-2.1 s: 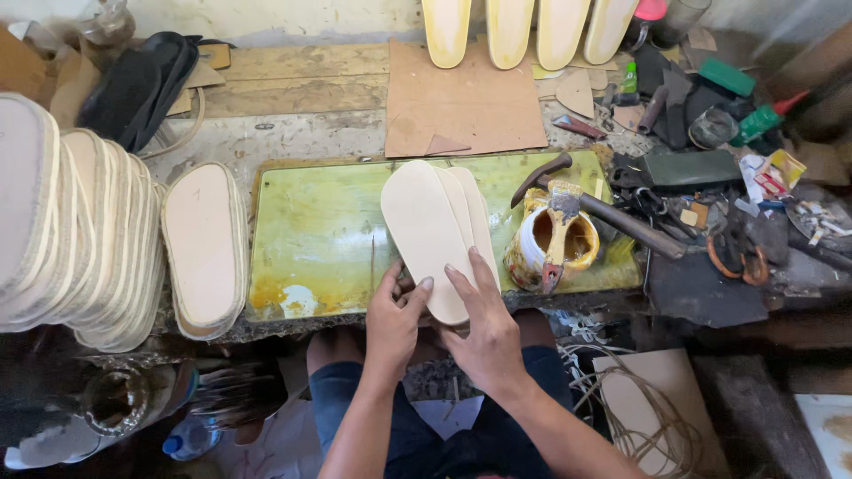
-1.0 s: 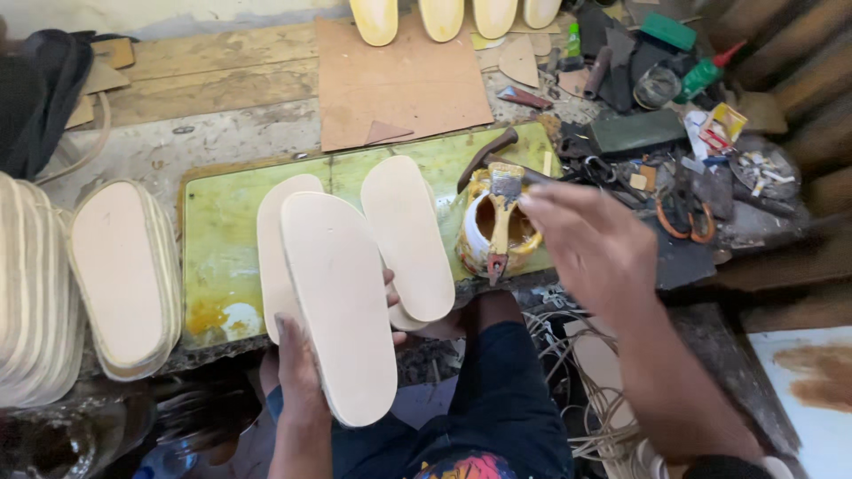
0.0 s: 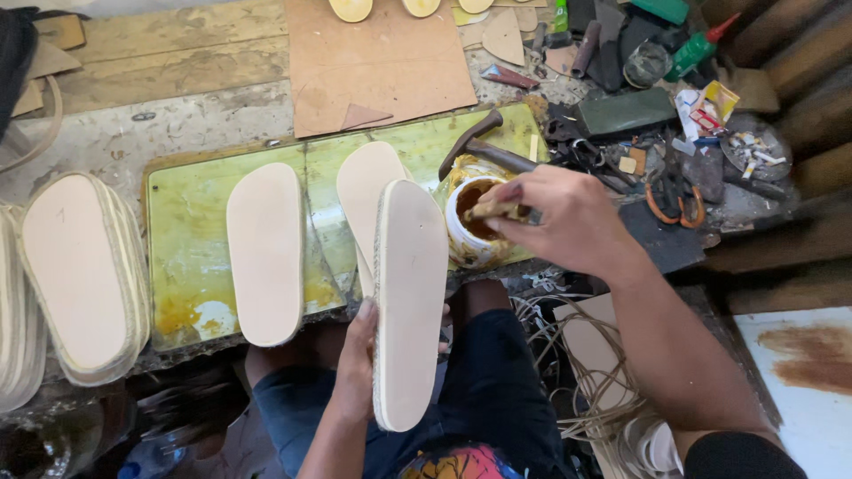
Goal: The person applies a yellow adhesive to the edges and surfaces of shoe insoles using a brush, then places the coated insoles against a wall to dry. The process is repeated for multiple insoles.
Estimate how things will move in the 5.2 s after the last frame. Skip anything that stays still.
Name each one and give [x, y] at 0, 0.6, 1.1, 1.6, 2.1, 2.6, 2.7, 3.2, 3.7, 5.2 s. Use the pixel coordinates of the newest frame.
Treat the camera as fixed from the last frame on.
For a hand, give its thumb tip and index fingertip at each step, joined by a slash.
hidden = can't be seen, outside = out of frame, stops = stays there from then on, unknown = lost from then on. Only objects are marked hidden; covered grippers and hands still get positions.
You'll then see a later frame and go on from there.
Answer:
beige insole with braided edge: [409, 303] [415, 320] [392, 334] [389, 327] [388, 323] [385, 295] [389, 284] [394, 264] [391, 268] [383, 299]
wooden glue brush with red tip: [495, 204] [555, 263] [476, 216] [467, 246] [457, 364] [528, 186] [496, 200] [533, 296] [491, 257] [492, 306]
left hand: [367, 301]/[427, 289] [375, 324]/[426, 313] [354, 339]/[405, 310] [354, 332]/[405, 306] [355, 325]/[401, 289] [344, 305]/[379, 270] [353, 304]/[388, 262] [362, 292]/[390, 262] [361, 302]/[385, 254] [359, 334]/[384, 278]
right hand: [489, 219]/[490, 204] [525, 299]/[560, 304] [434, 240]/[433, 215] [421, 260]/[418, 233] [418, 362]/[404, 339] [508, 215]/[509, 192] [493, 221]/[499, 194] [501, 351]/[488, 321] [443, 277]/[444, 246] [440, 316]/[437, 288]

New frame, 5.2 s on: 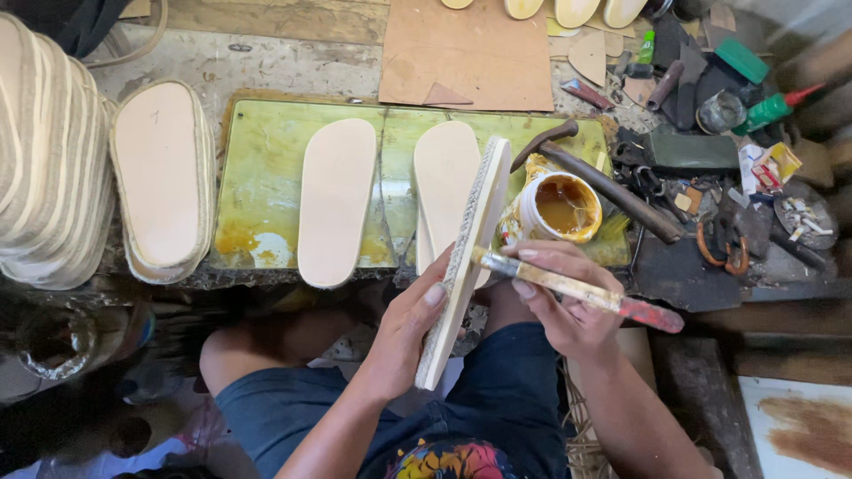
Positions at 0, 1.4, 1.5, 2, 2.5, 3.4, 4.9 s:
beige insole with braided edge: [463, 262] [465, 243] [463, 243] [448, 231] [467, 216] [468, 224] [472, 266]
wooden glue brush with red tip: [575, 289] [548, 337] [525, 373] [590, 183] [617, 301] [552, 355] [585, 401]
left hand: [441, 287]/[461, 245] [440, 259]/[456, 223] [440, 256]/[462, 226] [411, 244]/[446, 226] [441, 227]/[465, 207] [435, 230]/[459, 206] [455, 265]/[490, 274]
right hand: [522, 287]/[529, 260] [496, 326]/[494, 304] [485, 366]/[482, 341] [574, 205]/[589, 199] [560, 338]/[548, 306] [496, 357]/[481, 334] [521, 397]/[504, 372]

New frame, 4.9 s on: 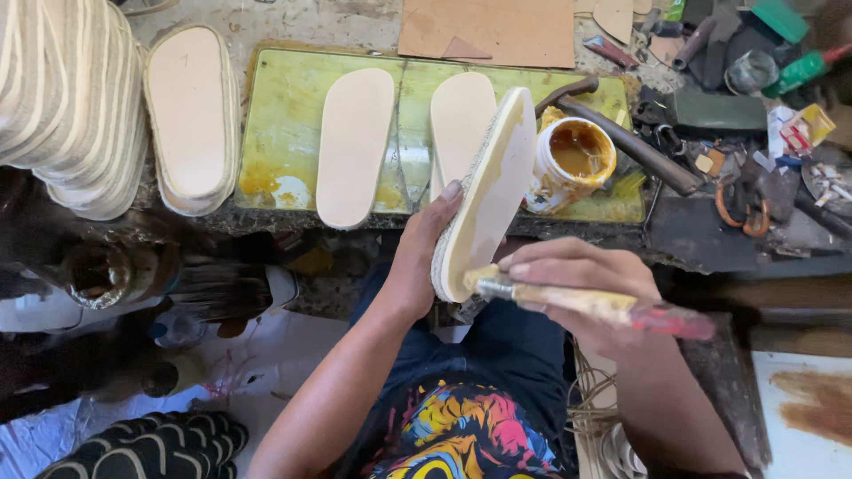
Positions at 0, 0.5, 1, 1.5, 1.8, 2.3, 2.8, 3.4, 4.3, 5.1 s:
beige insole with braided edge: [485, 196] [461, 214] [512, 357] [497, 338] [509, 327] [470, 292] [467, 270] [458, 261] [453, 252] [447, 260]
wooden glue brush with red tip: [586, 302] [550, 359] [649, 347] [566, 332] [612, 327] [579, 268] [583, 263] [568, 244] [565, 211] [551, 255]
left hand: [468, 191]/[501, 208] [440, 216]/[464, 209] [474, 328]/[521, 361] [450, 349]/[468, 306] [507, 367]/[496, 290] [483, 333]/[462, 238] [470, 302]/[452, 215] [454, 288]/[445, 204] [453, 274]/[442, 193] [444, 277]/[436, 199]
right hand: [524, 301]/[509, 277] [510, 358]/[477, 342] [615, 384]/[597, 353] [555, 340]/[548, 322] [592, 341]/[582, 314] [529, 284]/[534, 263] [526, 274]/[522, 252] [518, 244]/[505, 227] [506, 216]/[505, 196] [504, 255]/[489, 247]

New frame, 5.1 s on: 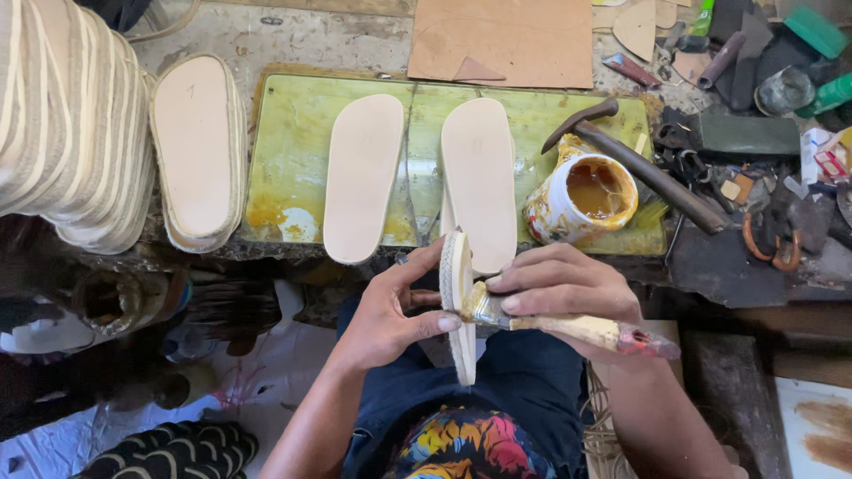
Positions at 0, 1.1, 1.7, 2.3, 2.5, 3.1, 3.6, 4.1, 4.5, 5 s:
beige insole with braided edge: [458, 306] [477, 300] [470, 307] [473, 307] [470, 306] [469, 303] [469, 298] [461, 298] [451, 304] [443, 304]
wooden glue brush with red tip: [570, 326] [707, 299] [619, 259] [622, 264] [609, 282] [597, 301] [570, 341] [552, 353] [525, 365] [555, 243]
left hand: [454, 327]/[447, 239] [476, 231]/[504, 215] [468, 237]/[497, 213] [475, 239]/[501, 217] [477, 236]/[503, 211] [478, 233]/[501, 211] [473, 228]/[495, 207] [461, 228]/[484, 208] [452, 233]/[476, 224] [444, 229]/[472, 231]
right hand: [518, 322]/[503, 311] [626, 321]/[634, 290] [561, 257]/[569, 225] [558, 255]/[570, 232] [542, 275]/[552, 253] [532, 299]/[539, 275] [518, 331]/[512, 311] [509, 343]/[499, 326] [491, 336]/[478, 321] [519, 233]/[520, 223]

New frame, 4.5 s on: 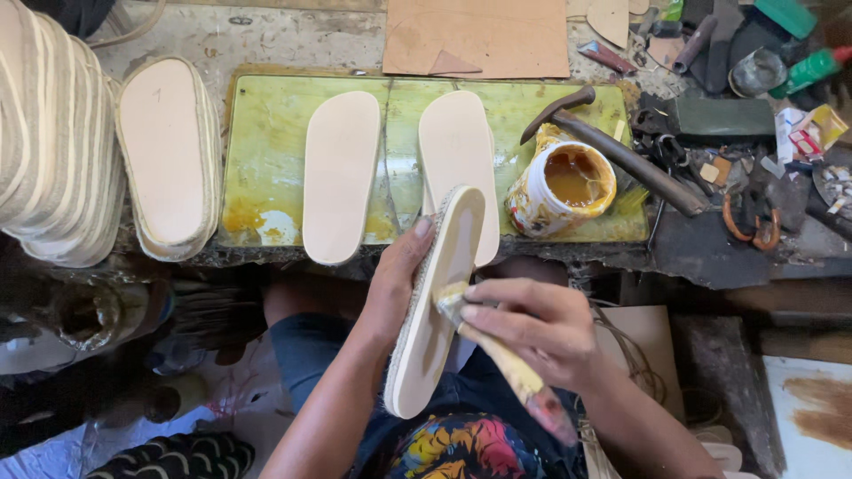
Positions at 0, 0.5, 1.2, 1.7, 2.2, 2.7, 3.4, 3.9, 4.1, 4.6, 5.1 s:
beige insole with braided edge: [434, 302] [426, 303] [416, 242] [432, 247] [460, 234] [460, 241] [456, 240] [453, 234] [454, 231] [458, 227] [466, 236]
wooden glue brush with red tip: [506, 361] [532, 236] [504, 269] [655, 164] [666, 175] [572, 222] [562, 275] [552, 291] [565, 280] [536, 328] [603, 218]
left hand: [430, 231]/[455, 220] [422, 227]/[452, 228] [350, 219]/[415, 214] [390, 259]/[415, 224] [429, 271]/[442, 225] [421, 281]/[441, 225] [418, 285]/[441, 232] [414, 279]/[441, 228] [411, 270]/[433, 217] [417, 266]/[441, 215] [426, 284]/[455, 235]
right hand: [472, 333]/[457, 318] [495, 227]/[495, 217] [493, 301]/[473, 297] [610, 183]/[616, 166] [632, 208]/[635, 192] [515, 231]/[521, 213] [498, 284]/[504, 253] [489, 296]/[493, 268] [501, 279]/[500, 250] [484, 321]/[482, 292] [537, 210]/[554, 184]

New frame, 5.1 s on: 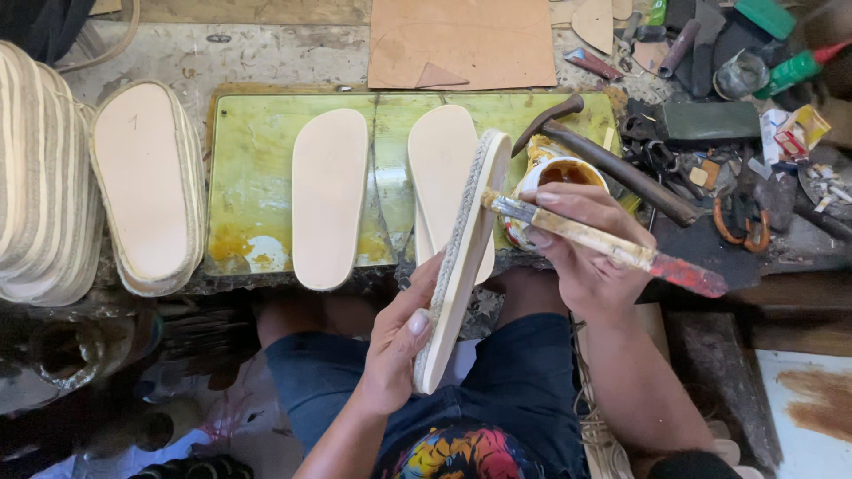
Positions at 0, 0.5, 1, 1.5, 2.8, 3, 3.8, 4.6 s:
beige insole with braided edge: [462, 261] [465, 262] [441, 249] [442, 225] [459, 224] [461, 225] [451, 230] [444, 236]
wooden glue brush with red tip: [602, 242] [608, 245] [649, 171] [674, 200] [577, 265] [568, 283] [559, 310] [539, 298]
left hand: [423, 314]/[450, 258] [427, 317]/[450, 260] [386, 286]/[425, 256] [389, 261]/[422, 226] [414, 257]/[450, 193] [418, 252]/[450, 192] [416, 243]/[444, 190] [406, 230]/[439, 188]
right hand: [534, 234]/[551, 207] [537, 236]/[551, 209] [606, 198]/[609, 179] [634, 214]/[645, 195] [515, 276]/[519, 243] [497, 296]/[503, 260] [497, 309]/[496, 288] [472, 308]/[468, 278]

